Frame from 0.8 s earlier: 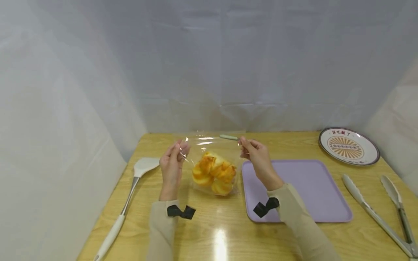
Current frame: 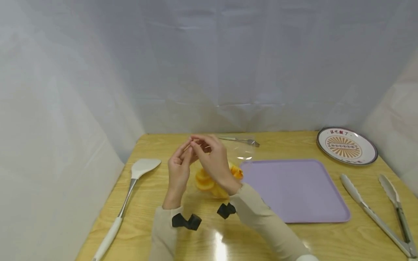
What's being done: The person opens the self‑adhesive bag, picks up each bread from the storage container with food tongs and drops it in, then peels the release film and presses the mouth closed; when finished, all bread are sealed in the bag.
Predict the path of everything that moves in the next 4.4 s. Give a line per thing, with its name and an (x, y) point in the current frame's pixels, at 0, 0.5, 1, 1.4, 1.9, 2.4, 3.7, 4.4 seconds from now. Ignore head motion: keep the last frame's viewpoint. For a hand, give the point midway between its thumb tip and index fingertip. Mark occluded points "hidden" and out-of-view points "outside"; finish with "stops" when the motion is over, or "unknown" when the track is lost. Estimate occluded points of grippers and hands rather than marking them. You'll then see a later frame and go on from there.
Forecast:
right hand: (187, 140) (189, 141) (195, 138) (191, 139) (191, 137) (191, 139) (195, 136) (238, 125)

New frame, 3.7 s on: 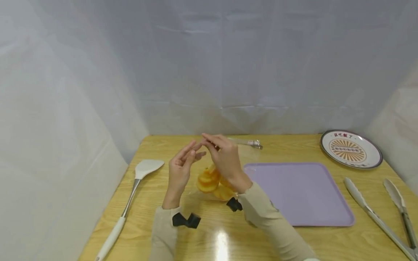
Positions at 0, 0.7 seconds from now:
right hand: (198, 138) (241, 127)

